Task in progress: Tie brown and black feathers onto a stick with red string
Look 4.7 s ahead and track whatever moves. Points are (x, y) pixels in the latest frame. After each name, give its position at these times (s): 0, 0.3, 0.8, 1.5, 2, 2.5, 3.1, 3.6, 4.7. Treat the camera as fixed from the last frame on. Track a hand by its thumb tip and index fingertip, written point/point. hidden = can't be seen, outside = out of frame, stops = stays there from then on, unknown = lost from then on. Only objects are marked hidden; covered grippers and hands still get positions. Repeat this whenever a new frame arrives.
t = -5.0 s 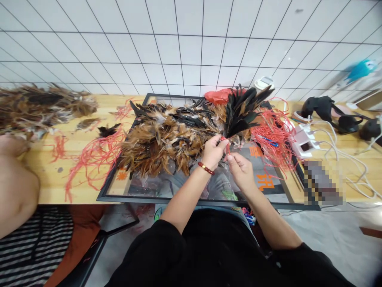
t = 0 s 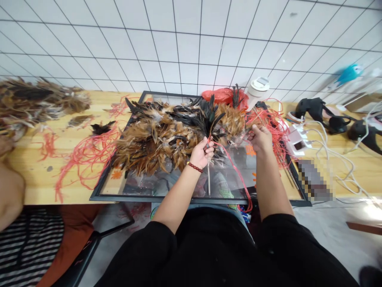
stick with black and brown feathers: (209, 128) (210, 126) (213, 124) (213, 123) (214, 121) (216, 119) (217, 119) (218, 120) hidden
length of red string: (236, 169) (233, 172) (231, 168) (231, 168) hidden hidden hidden hidden (260, 191)
small tuft of brown feathers: (246, 125) (233, 121) (220, 124) (217, 127) (222, 130) (224, 128) (230, 126) (229, 125) hidden
left hand: (208, 136)/(212, 139) (201, 132)/(211, 142) (220, 142)/(214, 142) (220, 143)/(216, 141) unknown
right hand: (252, 123)/(257, 129) (232, 125)/(235, 129) (215, 129)/(222, 131) (219, 137)/(222, 139) (217, 140)/(222, 143) (216, 135)/(219, 140) (224, 131)/(227, 138) (221, 129)/(224, 135) (233, 157)/(229, 157)

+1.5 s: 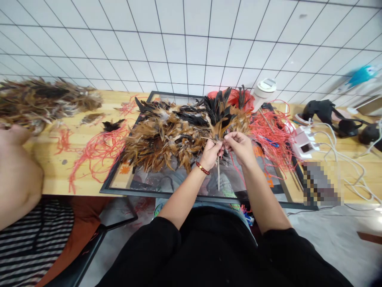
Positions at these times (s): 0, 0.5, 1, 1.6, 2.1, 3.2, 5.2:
stick with black and brown feathers: (218, 123) (220, 121) (221, 119) (223, 118) (224, 120) hidden (244, 125)
length of red string: (235, 167) hidden hidden hidden hidden (264, 190) (260, 188)
small tuft of brown feathers: (222, 126) (227, 129) (229, 127) (235, 125) (234, 124) hidden (232, 127)
right hand: (223, 136)/(226, 139) (221, 139)/(226, 142) (221, 134)/(224, 139) (229, 130)/(232, 137) (226, 129)/(229, 134) (238, 156)/(233, 156) (280, 216)/(269, 200)

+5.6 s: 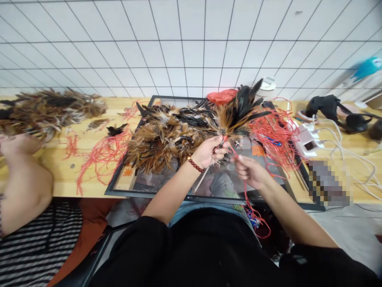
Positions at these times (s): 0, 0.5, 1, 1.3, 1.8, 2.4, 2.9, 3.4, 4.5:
stick with black and brown feathers: (234, 120) (228, 125) (217, 124) (214, 125) (218, 125) (220, 124) (222, 124) (223, 124) (243, 142)
length of red string: (245, 183) (249, 173) (251, 165) (246, 167) hidden hidden hidden (233, 167) (263, 184)
small tuft of brown feathers: hidden hidden hidden (242, 127) (229, 133) (231, 132) (229, 131) (221, 131) hidden
left hand: (228, 138)/(225, 142) (220, 140)/(225, 141) (217, 140)/(217, 142) (215, 140)/(214, 143) (216, 140)/(215, 144) (220, 139)/(219, 146) (222, 140)/(219, 146) (218, 140)/(218, 146) (224, 155)/(225, 152)
right hand: (238, 156)/(233, 159) (242, 153)/(241, 158) (241, 140)/(244, 139) (243, 141)/(245, 144) (222, 144)/(226, 146) (220, 142)/(225, 145) (220, 143)/(224, 144) (221, 143)/(227, 142) (236, 149)/(235, 154)

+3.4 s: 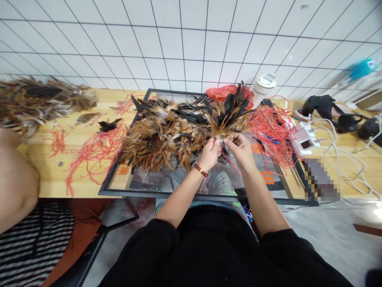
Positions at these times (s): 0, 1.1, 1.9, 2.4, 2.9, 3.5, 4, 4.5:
stick with black and brown feathers: (225, 121) (244, 140) (243, 177) (237, 115) (239, 106) (219, 111) (209, 109) (217, 108)
length of red string: (234, 166) (265, 182) (267, 173) (254, 163) (247, 154) (254, 160) (236, 157) hidden
small tuft of brown feathers: hidden hidden hidden hidden hidden hidden (244, 121) (218, 116)
left hand: (220, 138)/(220, 144) (226, 153)/(226, 150) (224, 172)/(228, 169) (221, 128)/(220, 132) (230, 120)/(228, 126) (214, 124)/(221, 129) (209, 120)/(212, 126) (212, 120)/(218, 129)
right hand: (223, 141)/(228, 140) (239, 148)/(237, 152) (236, 162)/(234, 162) (258, 168)/(255, 174) (238, 132)/(234, 137) (238, 135)/(236, 141) (242, 127)/(246, 132) (215, 126)/(219, 128)

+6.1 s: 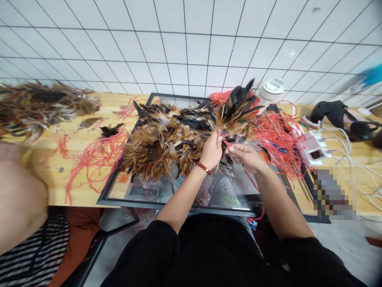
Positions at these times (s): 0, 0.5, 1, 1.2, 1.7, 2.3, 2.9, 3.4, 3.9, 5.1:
stick with black and brown feathers: (230, 117) (250, 160) (246, 153) (243, 128) (231, 122) (218, 127) (222, 126) (223, 125) (222, 125) (219, 125)
length of red string: (248, 174) (263, 178) (276, 181) (245, 172) (246, 164) (252, 164) hidden hidden (239, 165) hidden
small tuft of brown feathers: hidden hidden hidden hidden hidden (243, 128) (230, 131) stops
left hand: (224, 138)/(225, 138) (230, 162)/(240, 156) (222, 156)/(224, 155) (229, 143)/(224, 148) (226, 137)/(223, 143) (218, 139)/(219, 144) (222, 142)/(220, 147) (221, 138)/(223, 148) (218, 137)/(223, 146) (217, 138)/(224, 147)
right hand: (228, 148)/(227, 153) (240, 149)/(241, 150) (257, 167)/(253, 164) (250, 178)/(245, 177) (246, 146)/(242, 152) (245, 137)/(249, 143) (225, 142)/(226, 144) (221, 141)/(226, 142) (228, 147)/(226, 146) (223, 140)/(224, 142)

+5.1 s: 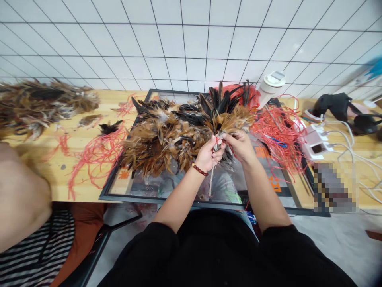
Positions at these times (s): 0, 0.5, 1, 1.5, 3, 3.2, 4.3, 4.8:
stick with black and brown feathers: (217, 120) (219, 119) (238, 126) (240, 161) (217, 118) (213, 121) (215, 119) (214, 118)
length of red string: hidden hidden (255, 172) (254, 175) (242, 162) (246, 161) (234, 168) (232, 171)
left hand: (216, 133)/(222, 142) (219, 133)/(219, 141) (228, 146)/(223, 151) (226, 161)/(231, 155) (213, 130)/(215, 139) (209, 133)/(213, 138) (212, 134)/(215, 139) (221, 136)/(216, 144)
right hand: (221, 135)/(223, 138) (222, 137)/(223, 142) (236, 141)/(231, 142) (229, 146)/(229, 147) (241, 141)/(240, 147) (235, 146)/(235, 151) (214, 135)/(219, 138) (216, 132)/(220, 134)

